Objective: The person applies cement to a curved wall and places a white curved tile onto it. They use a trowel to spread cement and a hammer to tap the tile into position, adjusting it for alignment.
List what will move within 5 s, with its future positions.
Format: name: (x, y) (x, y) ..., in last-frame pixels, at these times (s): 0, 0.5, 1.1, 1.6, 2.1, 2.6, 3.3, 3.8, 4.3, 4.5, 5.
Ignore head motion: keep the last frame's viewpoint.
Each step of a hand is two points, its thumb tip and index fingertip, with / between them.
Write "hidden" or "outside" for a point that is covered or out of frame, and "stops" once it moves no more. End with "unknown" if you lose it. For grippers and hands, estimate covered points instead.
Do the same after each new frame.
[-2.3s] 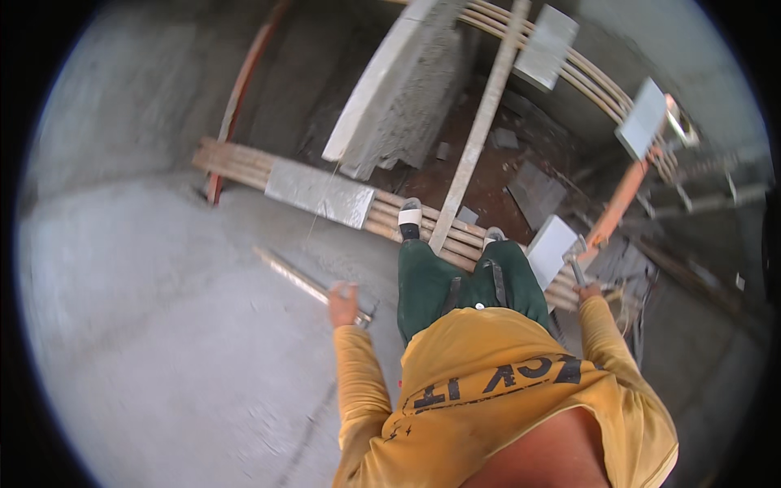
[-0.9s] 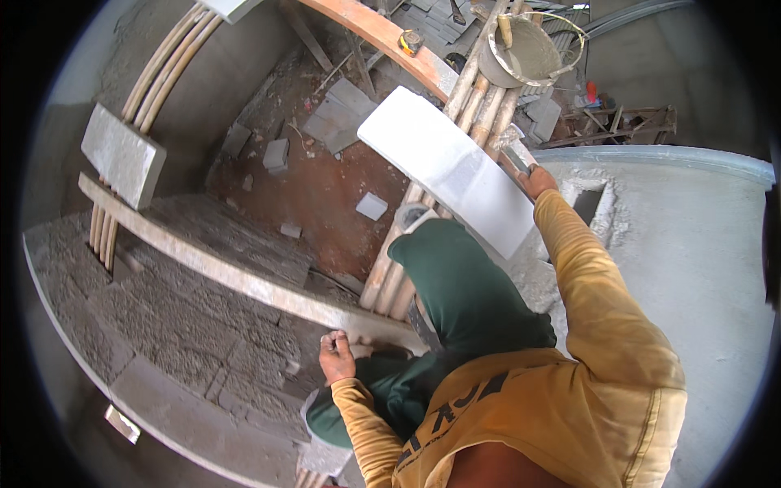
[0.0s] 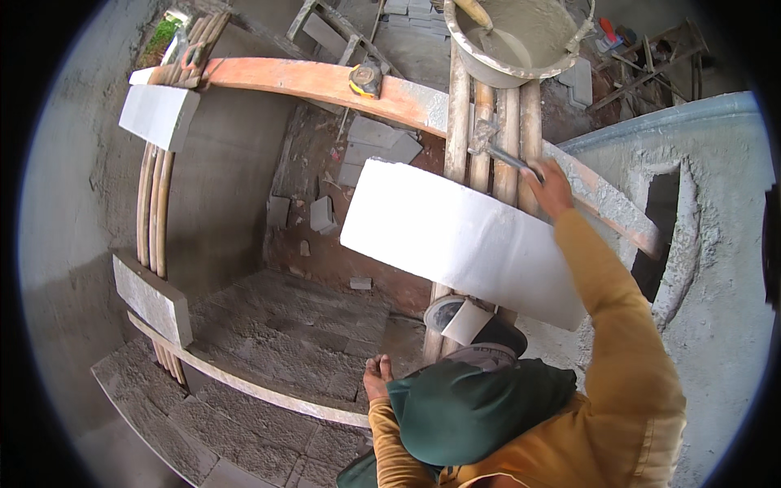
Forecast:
white lightweight concrete block: (464, 242) (468, 252) (468, 252) (471, 257) (486, 261) (504, 223) (466, 217) (499, 236) (499, 211) stops
metal hatchet-style hammer: (506, 156) (512, 161) (512, 161) (512, 161) (512, 161) (512, 161) (506, 152) (665, 185) (654, 285) (588, 272) (597, 281)
left hand: (384, 358)/(383, 361) (355, 280)/(345, 279) (345, 233)/(325, 226) (348, 248)/(332, 246) (341, 255)/(329, 255) (352, 159)/(330, 175) (351, 201)/(341, 199) (337, 238)/(340, 230) (340, 244)/(343, 233) (342, 242)/(342, 230) (350, 244)/(339, 229)
right hand: (525, 172)/(531, 164) (597, 240)/(594, 246) (607, 258)/(588, 258) (615, 254)/(598, 261) (616, 224)/(605, 230) (658, 214)/(626, 230) (514, 168)/(516, 148) (658, 201)/(658, 197) (653, 283)/(638, 286) (585, 281)/(581, 281) (597, 287)/(595, 286)

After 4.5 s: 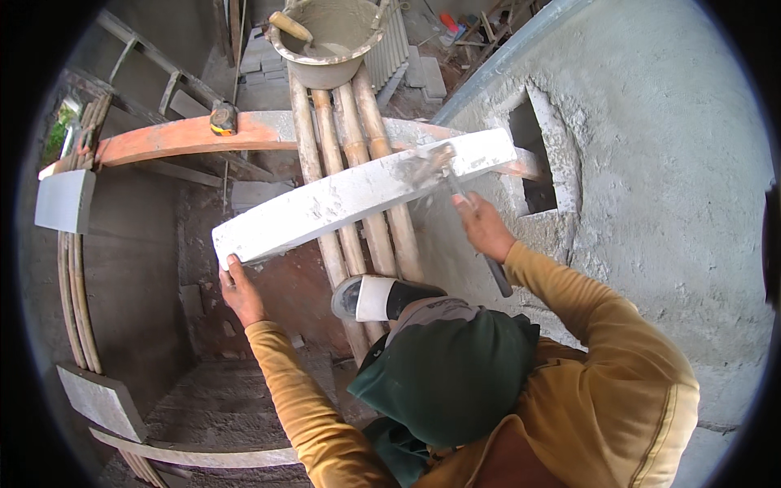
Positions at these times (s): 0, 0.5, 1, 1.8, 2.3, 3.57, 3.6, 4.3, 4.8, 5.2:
white lightweight concrete block: (366, 192) (365, 191) (365, 192) (359, 192) (358, 193) (369, 193) (367, 193) (358, 195) (357, 196) (347, 202)
metal hatchet-style hammer: (458, 189) (472, 194) (376, 214) (415, 198) (297, 215) (452, 203) (471, 192) (286, 227) (282, 245) (317, 120)
left hand: (228, 257)/(229, 253) (235, 255)/(226, 252) (235, 256)/(227, 253) (250, 275)/(234, 260) (253, 280)/(232, 260) (296, 237)/(241, 228) (295, 238)/(241, 229) (206, 286)/(224, 258) (209, 302)/(231, 267) (214, 275)/(213, 271)
right hand: (460, 199)/(463, 209) (477, 201)/(480, 208) (387, 227)/(397, 221) (408, 212)/(413, 211) (298, 225)/(305, 196) (453, 228)/(452, 204) (472, 211)/(473, 190) (286, 228)/(293, 254) (283, 252)/(291, 265) (335, 134)/(343, 128)

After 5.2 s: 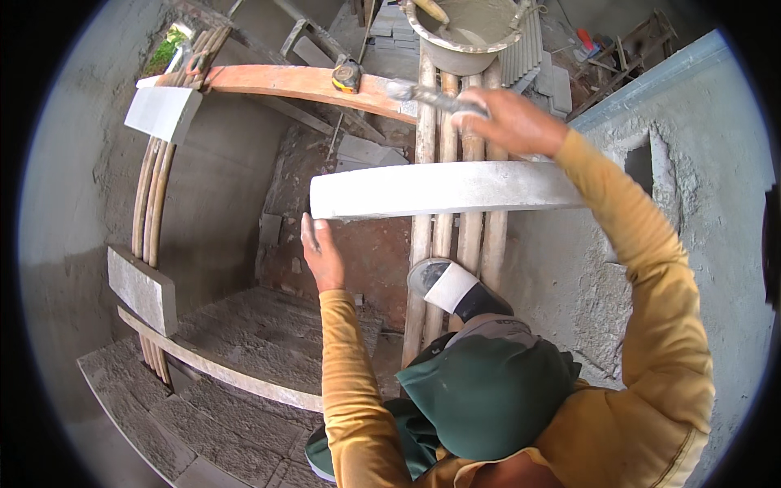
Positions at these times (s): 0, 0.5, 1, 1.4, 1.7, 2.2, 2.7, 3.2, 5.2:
white lightweight concrete block: (454, 188) (456, 181) (461, 186) (461, 188) (444, 189) (461, 191) (469, 191) (435, 207) (339, 315)
metal hatchet-style hammer: (445, 102) (470, 118) (471, 120) (479, 119) stops
wooden-handled trowel: (445, 23) (445, 23) (445, 23) (445, 23) (428, 9) (472, 26) (484, 17) (645, 120) hidden
left hand: (304, 215)/(303, 210) (451, 235)/(413, 176) (459, 238)/(437, 176) (458, 242)/(441, 178) (460, 241)/(446, 179) (463, 245)/(441, 181) (513, 241)/(500, 171) (524, 215)/(523, 192) (402, 253)/(358, 241)
right hand: (460, 121)/(469, 117) (474, 123)/(474, 113) (475, 128)/(478, 119) (442, 5)/(452, 2) (425, 17)/(429, 2) (494, 14)/(501, 6) (519, 31)/(517, 15) (636, 140)/(640, 143) unknown

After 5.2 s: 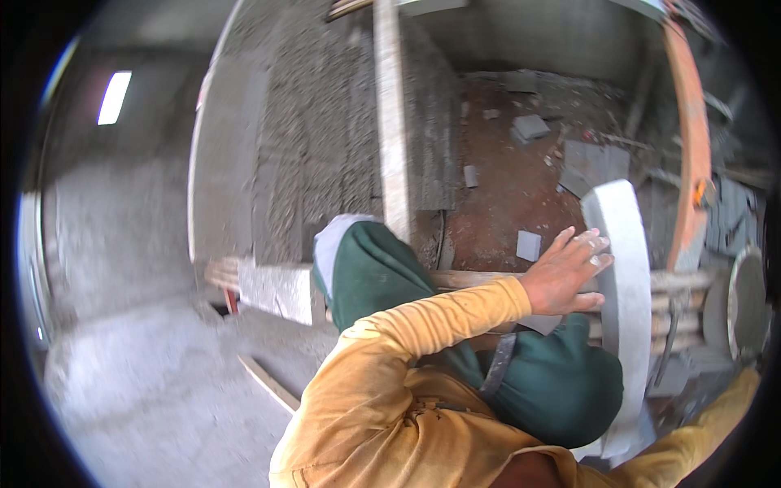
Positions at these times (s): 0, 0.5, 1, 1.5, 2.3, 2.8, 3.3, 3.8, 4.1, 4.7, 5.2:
cement bucket with wire handle: (737, 307) (652, 225) (416, 120) (324, 222) (210, 304) (202, 370) (213, 368) (230, 376) (226, 372) (264, 385) (340, 436)
wooden-handled trowel: hidden hidden (459, 1) (338, 151) (212, 135) (256, 326) (282, 368) (282, 354) (308, 356) (301, 393) (297, 385)
left hand: (596, 300)/(607, 254) (350, 307)/(321, 227) (267, 195)/(288, 182) (281, 221)/(308, 213) (203, 310)/(224, 315) (199, 378)/(206, 399) (211, 387)/(214, 404) (226, 401)/(232, 413) (224, 384)/(229, 398) (261, 422)/(266, 430) (332, 472)/(345, 474)

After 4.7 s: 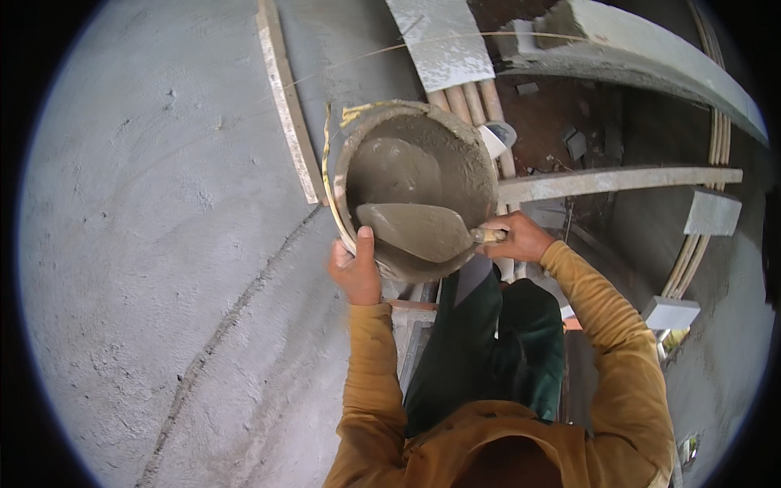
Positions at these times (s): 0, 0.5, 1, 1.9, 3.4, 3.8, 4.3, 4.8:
cement bucket with wire handle: (415, 192) (379, 245) (390, 280) (364, 191) (393, 253) (393, 240) (383, 233) (376, 219)
wooden-handled trowel: (445, 234) (340, 129) (259, 152) (409, 182) (277, 164) (247, 157) (259, 175) (264, 181)
left hand: (363, 227)/(363, 242) (353, 281)/(359, 285) (375, 310)/(377, 308) (347, 204)/(346, 221) (371, 285)/(376, 293) (372, 280)/(376, 286) (359, 271)/(364, 279) (347, 251)/(350, 256)
right hand: (485, 253)/(481, 235) (368, 150)/(374, 137) (278, 192)/(284, 158) (425, 174)/(429, 170) (298, 195)/(297, 161) (274, 198)/(272, 161) (283, 211)/(282, 177) (290, 215)/(291, 179)

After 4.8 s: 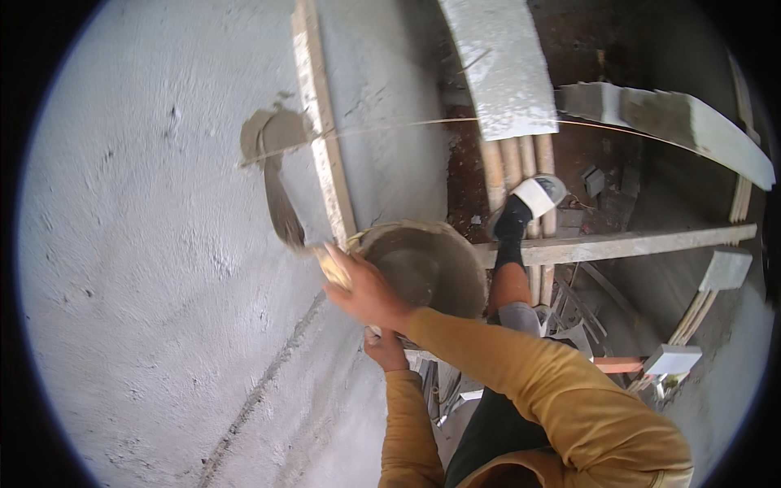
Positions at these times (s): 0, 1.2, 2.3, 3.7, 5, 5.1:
white lightweight concrete block: hidden (538, 361) (538, 361) (516, 361) (519, 375) (519, 379)
cement bucket with wire handle: (419, 283) (656, 338) (595, 420) (514, 416) stops
wooden-handled trowel: (297, 242) (636, 315) (580, 411) (497, 412) (465, 425) (467, 432)
left hand: (383, 316)/(386, 322) (655, 326)/(654, 317) (622, 414)/(626, 409) (505, 366)/(511, 378) (541, 383)/(551, 393) (540, 386)/(551, 396)
right hand: (329, 287)/(329, 241) (621, 329)/(630, 321) (562, 412)/(563, 403) (488, 409)/(486, 408) (473, 419)/(474, 412) (473, 427)/(474, 420)

